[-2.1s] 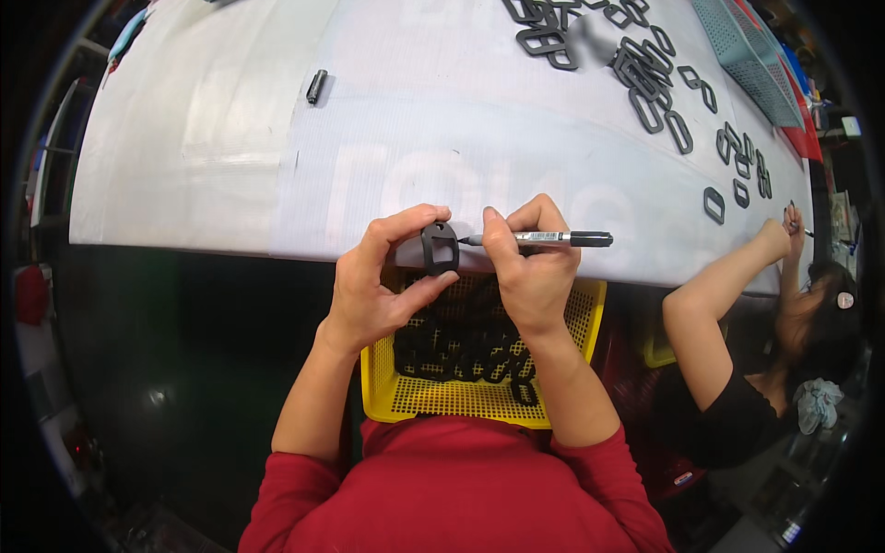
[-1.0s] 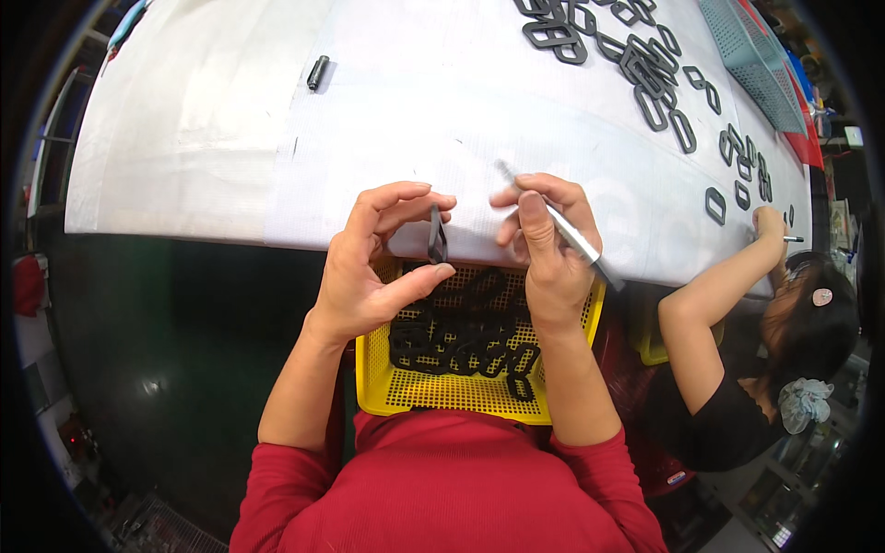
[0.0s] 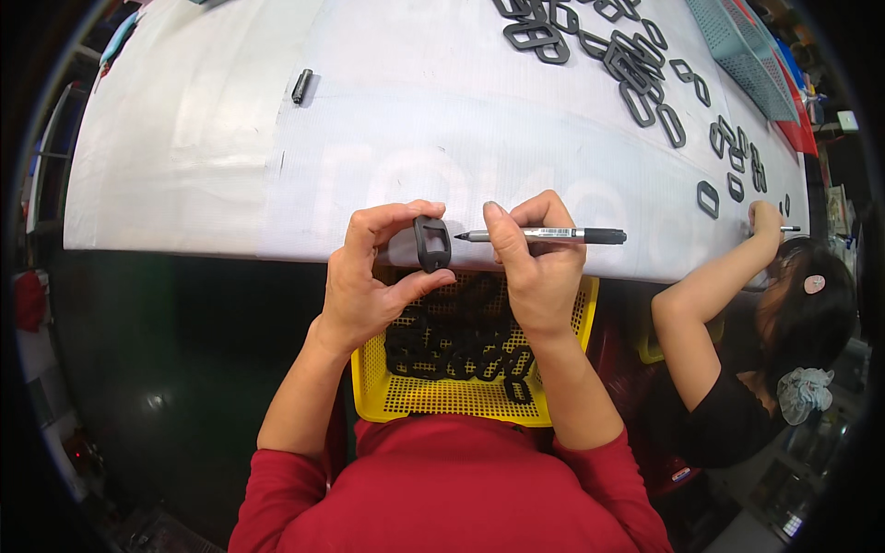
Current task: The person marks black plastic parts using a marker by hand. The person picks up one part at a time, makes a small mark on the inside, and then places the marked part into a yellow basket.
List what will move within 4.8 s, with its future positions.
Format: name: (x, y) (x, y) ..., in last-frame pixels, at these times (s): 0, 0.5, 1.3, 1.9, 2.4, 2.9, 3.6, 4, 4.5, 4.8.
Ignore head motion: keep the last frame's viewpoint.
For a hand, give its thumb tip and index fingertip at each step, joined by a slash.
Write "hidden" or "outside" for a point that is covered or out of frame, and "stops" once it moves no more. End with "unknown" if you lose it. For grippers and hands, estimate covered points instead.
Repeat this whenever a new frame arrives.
black and silver marker: (541, 235) (532, 231) (557, 245) (544, 239) (544, 250) (537, 248) (565, 244) (561, 214) (541, 235) (540, 244)
black plastic buckle part: (431, 243) (435, 244) (444, 240) (452, 234) (443, 252) (445, 255) (444, 245) (469, 221) (429, 250) (437, 249)
left hand: (451, 278)/(417, 212) (452, 277)/(418, 211) (453, 272)/(449, 199) (470, 286)/(442, 178) (450, 286)/(444, 214) (450, 284)/(449, 218) (447, 286)/(447, 188) (436, 258)/(394, 147) (452, 286)/(421, 212) (456, 282)/(431, 216)
right hand: (488, 212)/(508, 234) (478, 207)/(500, 231) (494, 218)/(505, 198) (500, 219)/(496, 196) (492, 223)/(511, 245) (484, 227)/(506, 253) (517, 222)/(516, 198) (504, 207)/(507, 176) (488, 212)/(494, 214) (484, 218)/(506, 242)

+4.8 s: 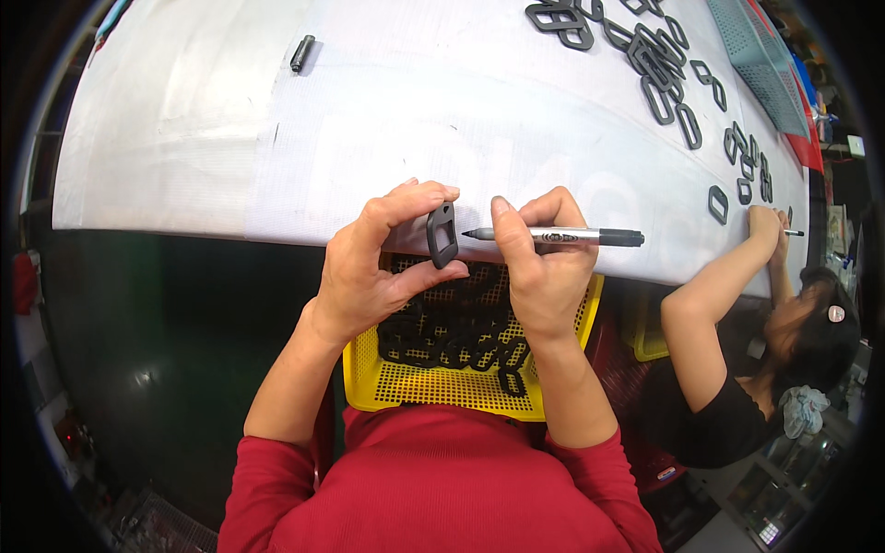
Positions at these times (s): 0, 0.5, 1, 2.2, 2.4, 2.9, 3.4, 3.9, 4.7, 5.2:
black and silver marker: (555, 236) (546, 237) (544, 234) (525, 235) (552, 255) (559, 245) (549, 237) (546, 240) (555, 226) (570, 234)
black plastic buckle part: (552, 17) (552, 17) (552, 17) (449, 185) (437, 219) (441, 232) (440, 231) (442, 232) (446, 221) (435, 231)
right hand: (496, 205)/(518, 232) (485, 210)/(509, 237) (487, 208)/(510, 236) (477, 226)/(483, 188) (498, 224)/(503, 173) (500, 211)/(521, 236) (490, 206)/(511, 233) (488, 208)/(510, 234) (497, 200)/(490, 171) (510, 198)/(528, 232)

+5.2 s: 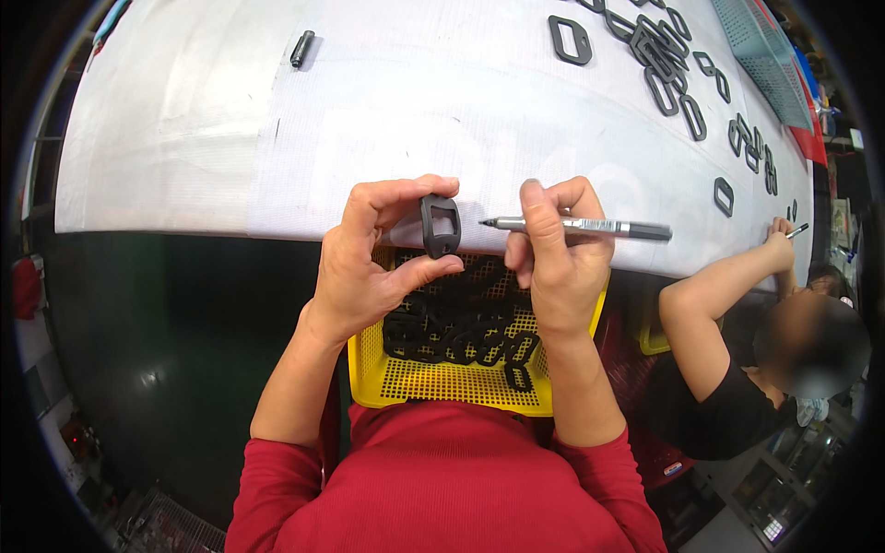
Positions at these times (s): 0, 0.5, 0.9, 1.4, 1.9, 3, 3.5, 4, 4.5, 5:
black and silver marker: (577, 227) (562, 216) (552, 228) (551, 221) hidden (579, 208) (580, 204) (558, 210) (551, 225) (550, 225)
black plastic buckle part: (440, 225) (440, 222) (440, 223) (443, 224) (443, 223) (508, 214) (463, 212) (439, 228) (443, 233) (444, 235)
left hand: (459, 265)/(425, 188) (459, 261)/(424, 186) (459, 262)/(423, 188) (456, 265)/(426, 185) (463, 261)/(428, 184) (508, 263)/(500, 159) (486, 271)/(457, 155) (454, 267)/(437, 189) (456, 269)/(441, 197) (458, 273)/(444, 199)
right hand: (516, 191)/(534, 225) (512, 199)/(524, 203) (519, 194)/(540, 226) (522, 189)/(543, 222) unknown

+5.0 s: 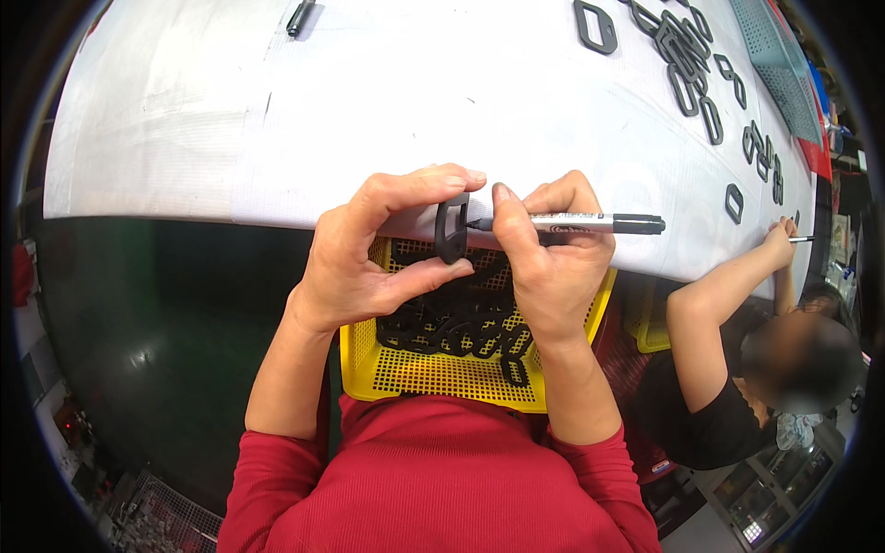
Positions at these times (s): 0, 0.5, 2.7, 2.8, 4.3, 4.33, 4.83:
black and silver marker: (567, 224) (566, 256) (563, 226) (561, 226) (615, 216) (615, 218) (574, 222)
black plastic buckle part: (451, 228) (469, 260) hidden hidden hidden hidden hidden
black plastic buckle part: (595, 28) (595, 28) (595, 28) (595, 28) (453, 204) (453, 209) (449, 212)
left hand: (463, 269)/(453, 189) (464, 302)/(478, 148) unknown
right hand: (499, 193)/(527, 222) (508, 235)/(497, 226) (499, 202)/(524, 230) (497, 202)/(522, 230) (572, 173)/(564, 154) (573, 177)/(562, 164) (526, 181)/(545, 214)

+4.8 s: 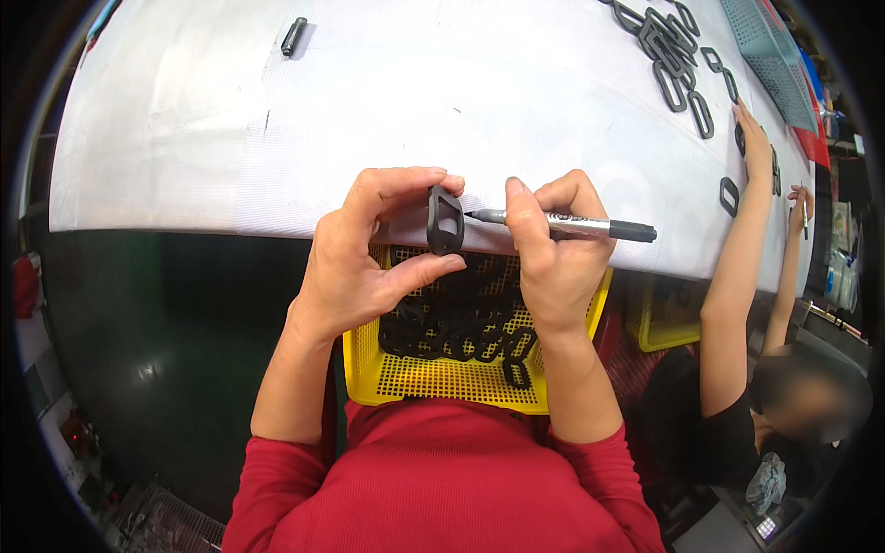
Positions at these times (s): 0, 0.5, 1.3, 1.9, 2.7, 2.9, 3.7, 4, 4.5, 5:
black and silver marker: (561, 224) (560, 224) (599, 227) (559, 208) (552, 228) (550, 228) (578, 230) (593, 234) (600, 255) (566, 241)
black plastic buckle part: (444, 220) (444, 222) (459, 227) (460, 220) (436, 230) (437, 230) (448, 225) (472, 233) (437, 224) (439, 239)
left hand: (455, 266)/(438, 178) (459, 262)/(438, 175) (460, 289)/(454, 153) (473, 263)/(463, 154) (447, 259)/(428, 187) (448, 260)/(430, 187) (456, 258)/(442, 182) (476, 267)/(493, 196) (463, 269)/(434, 183) (462, 273)/(445, 205)
right hand: (513, 186)/(533, 217) (508, 188)/(530, 217) (561, 198)/(565, 180) (509, 183)/(501, 157) (496, 191)/(517, 220) (493, 192)/(514, 220) (524, 189)/(532, 201) (516, 212)/(541, 203) (584, 193)/(545, 161) (521, 202)/(545, 229)

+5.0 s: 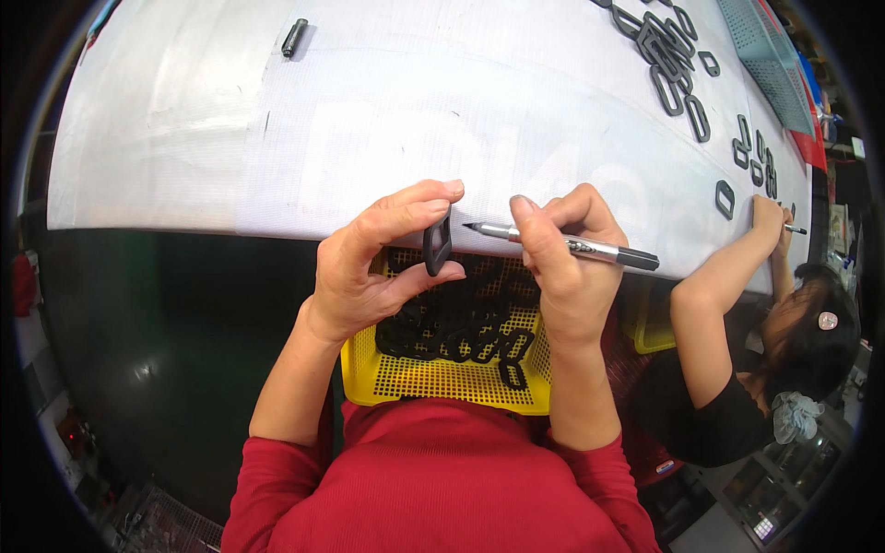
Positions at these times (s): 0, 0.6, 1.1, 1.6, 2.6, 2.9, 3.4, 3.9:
black and silver marker: (561, 243) (552, 243) (545, 242) (575, 240) (566, 233) (550, 234) (546, 233) (595, 224)
black plastic buckle part: (437, 241) (437, 244) (437, 246) (461, 248) (430, 233) (433, 237) (438, 239) (438, 255)
left hand: (460, 274)/(443, 207) (454, 278)/(439, 210) (454, 279)/(442, 212) (459, 290)/(456, 155) (452, 271)/(421, 194) (453, 275)/(430, 199) (457, 279)/(439, 200) (452, 303)/(439, 213)

